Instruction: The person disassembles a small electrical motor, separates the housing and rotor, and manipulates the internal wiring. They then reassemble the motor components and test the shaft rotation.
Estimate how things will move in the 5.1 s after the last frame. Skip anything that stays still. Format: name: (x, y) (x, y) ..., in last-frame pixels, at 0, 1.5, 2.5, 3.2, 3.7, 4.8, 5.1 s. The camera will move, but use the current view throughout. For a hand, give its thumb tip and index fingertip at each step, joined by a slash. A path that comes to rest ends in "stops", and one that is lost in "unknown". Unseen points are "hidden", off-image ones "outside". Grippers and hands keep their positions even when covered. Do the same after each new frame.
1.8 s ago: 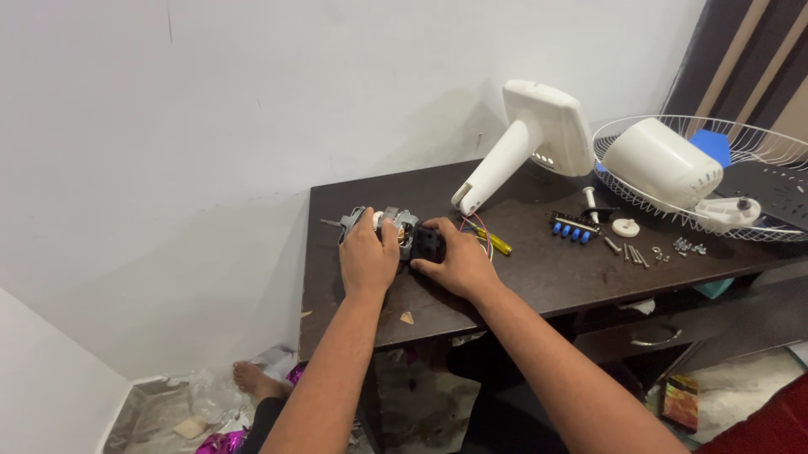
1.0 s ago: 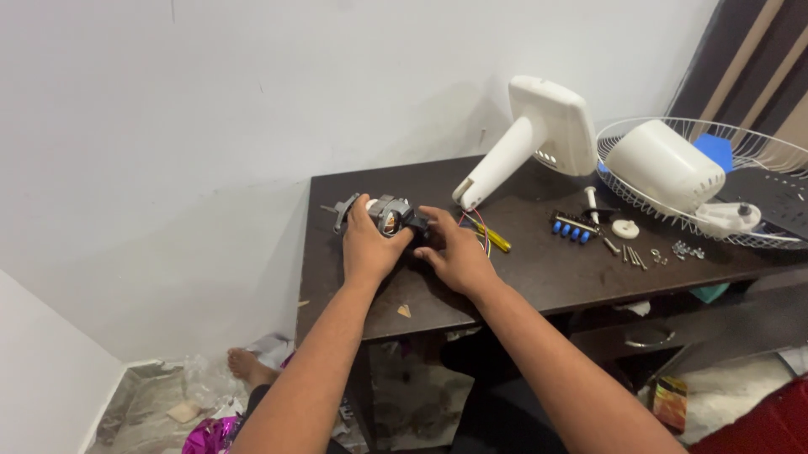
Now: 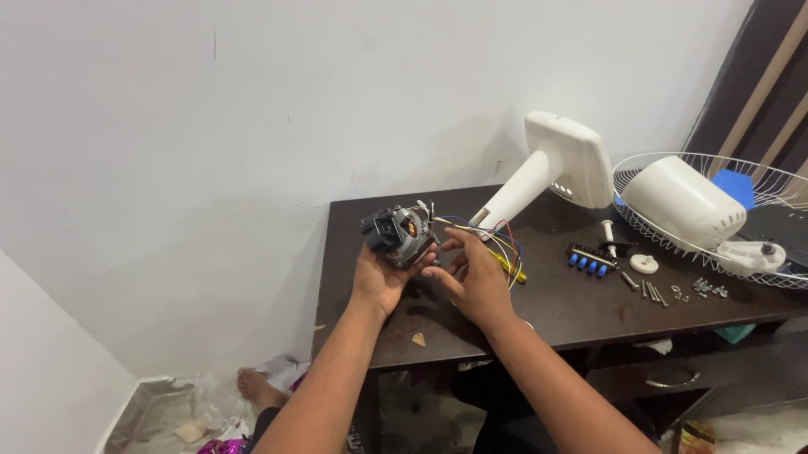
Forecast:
grey fan motor with black gearbox and wires: (399, 235) (415, 236) (414, 237) (410, 239) (410, 236) (407, 235) (398, 237)
left hand: (371, 223)/(411, 224) (419, 237)/(403, 221) (414, 239)/(395, 216) (409, 237)/(396, 220) (405, 232)/(397, 219) (415, 237)/(383, 218) (423, 250)/(380, 216)
right hand: (424, 272)/(450, 227) (420, 264)/(434, 229) (418, 262)/(436, 229) (416, 264)/(433, 237) (413, 264)/(434, 238) (421, 261)/(443, 220) (429, 265)/(435, 226)

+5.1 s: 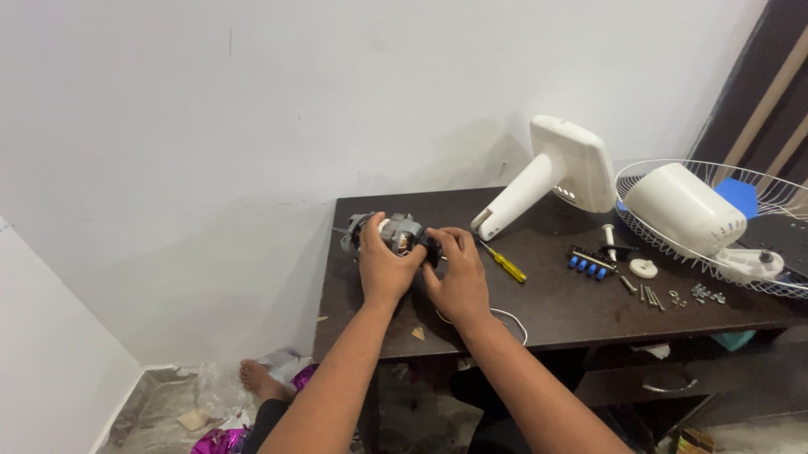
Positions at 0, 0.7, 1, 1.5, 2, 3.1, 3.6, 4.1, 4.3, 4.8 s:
grey fan motor with black gearbox and wires: (396, 236) (417, 234) (423, 234) (436, 238) (448, 237) (462, 241) (475, 238) (466, 250) stops
left hand: (420, 249)/(379, 215) (436, 271)/(423, 217) (439, 272)/(429, 219) (441, 275)/(446, 227) (447, 266)/(461, 237) (466, 268)/(476, 249) (463, 267)/(476, 247) (464, 279)/(445, 220) stops
right hand: (425, 264)/(432, 226) (436, 278)/(445, 218) (443, 272)/(448, 219) (463, 245)/(466, 217) (464, 240)/(472, 210) (492, 226)/(479, 220) (509, 229)/(489, 224) (497, 235)/(474, 223) (475, 240)/(469, 217) (465, 247)/(473, 224)

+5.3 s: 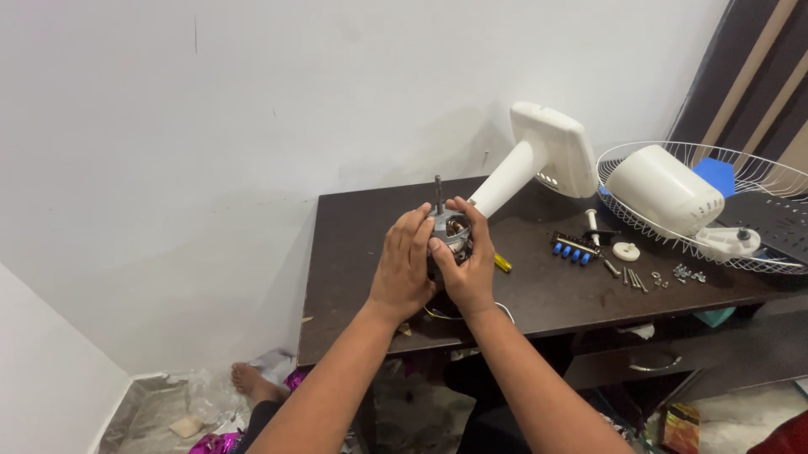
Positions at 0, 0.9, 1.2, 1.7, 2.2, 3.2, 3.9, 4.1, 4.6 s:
right hand: (433, 242)/(457, 204) (426, 248)/(450, 212) (420, 257)/(450, 203) (427, 257)/(443, 221) (432, 246)/(444, 210) (467, 227)/(444, 215) (464, 229)/(442, 212) stops

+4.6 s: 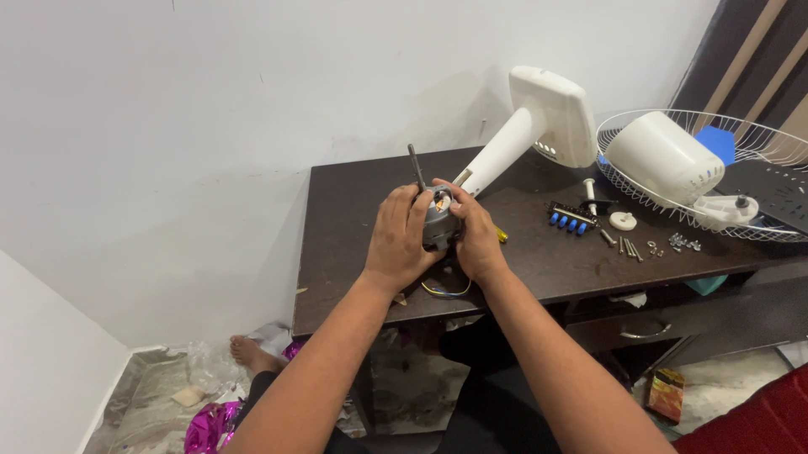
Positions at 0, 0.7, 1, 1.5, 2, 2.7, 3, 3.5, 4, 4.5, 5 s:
grey fan motor with black gearbox and wires: (436, 218) (437, 217) (436, 218) (434, 218) (384, 194) (390, 204) (390, 209) (415, 191) (423, 192) (420, 211) (405, 216)
left hand: (443, 242)/(430, 193) (441, 244)/(433, 193) (441, 247)/(439, 200) (441, 246)/(433, 198) (409, 206)/(355, 180) (407, 207)/(360, 183) (395, 203)/(365, 188) (380, 201)/(376, 181) (387, 206)/(377, 188) (390, 214)/(382, 192) (368, 205)/(359, 216)
right hand: (456, 205)/(434, 185) (460, 196)/(433, 184) (449, 200)/(435, 189) (447, 199)/(434, 184) (415, 231)/(428, 182) (403, 247)/(423, 199) (400, 249)/(422, 208) (439, 204)/(438, 202) (456, 200)/(446, 206) (452, 200)/(444, 214) (430, 213)/(436, 219)

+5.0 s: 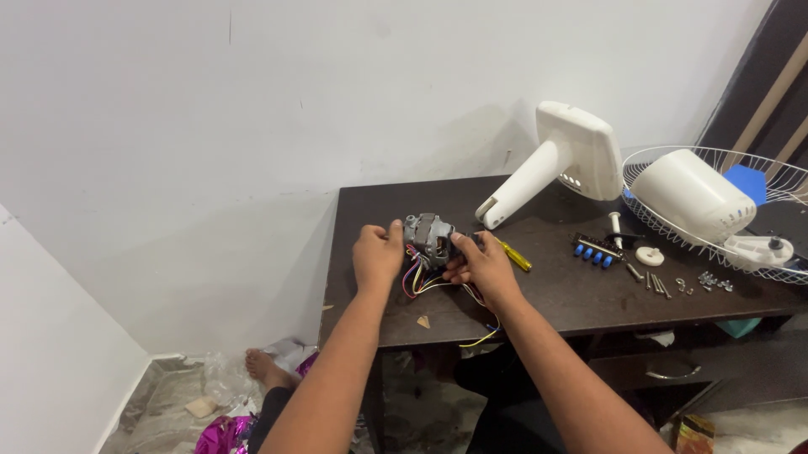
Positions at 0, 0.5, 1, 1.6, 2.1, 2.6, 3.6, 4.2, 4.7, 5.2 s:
grey fan motor with black gearbox and wires: (429, 238) (421, 239) (411, 233) (406, 238) (393, 237) (402, 246) (445, 230) (444, 228) (441, 229) (428, 229)
left hand: (394, 226)/(384, 236) (408, 226)/(410, 220) (386, 220)/(385, 200) (380, 226)/(381, 200) (360, 235)/(385, 203) (364, 243)/(392, 205) (413, 227)/(422, 210) (429, 262)/(423, 204) (426, 263)/(422, 202) (410, 240)/(413, 202)
right hand: (456, 237)/(460, 244) (431, 279)/(447, 239) (432, 276)/(434, 237) (431, 284)/(425, 244) (412, 294)/(401, 262) (411, 298)/(435, 273) (487, 223)/(467, 255) (488, 221)/(467, 253) (485, 223)/(463, 255) (460, 236)/(448, 260)

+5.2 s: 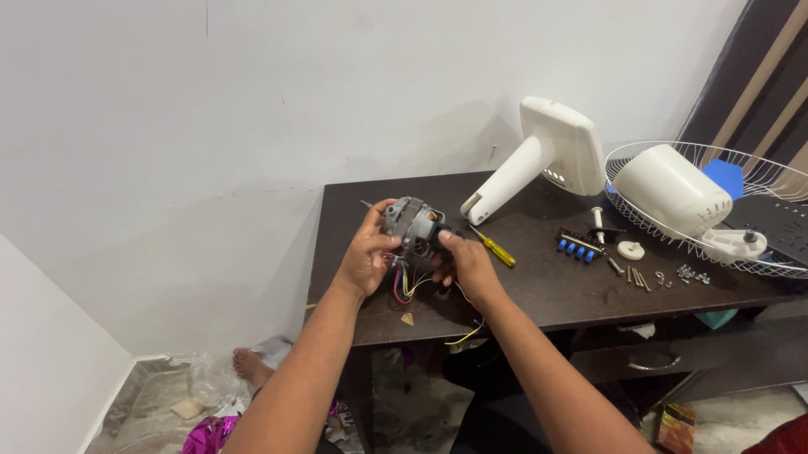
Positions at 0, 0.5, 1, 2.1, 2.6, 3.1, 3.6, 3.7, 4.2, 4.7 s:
grey fan motor with black gearbox and wires: (414, 227) (403, 243) (399, 238) (395, 242) (424, 238) (417, 235) (414, 230) (414, 229) (425, 237) (431, 237)
left hand: (396, 238)/(399, 200) (385, 215)/(393, 198) (375, 207)/(385, 199) (362, 201)/(385, 204) (406, 223)/(418, 223) (413, 222)/(417, 222) (395, 209)/(422, 223) (396, 209)/(424, 226) (409, 214)/(430, 235) (412, 214)/(426, 237)
right hand: (446, 233)/(435, 257) (399, 293)/(410, 276) (401, 283)/(416, 272) (400, 276)/(415, 271) (432, 236)/(453, 208) (443, 238)/(445, 207) (434, 246)/(458, 198) (425, 249)/(456, 201) (430, 245)/(445, 208) (466, 233)/(467, 227)

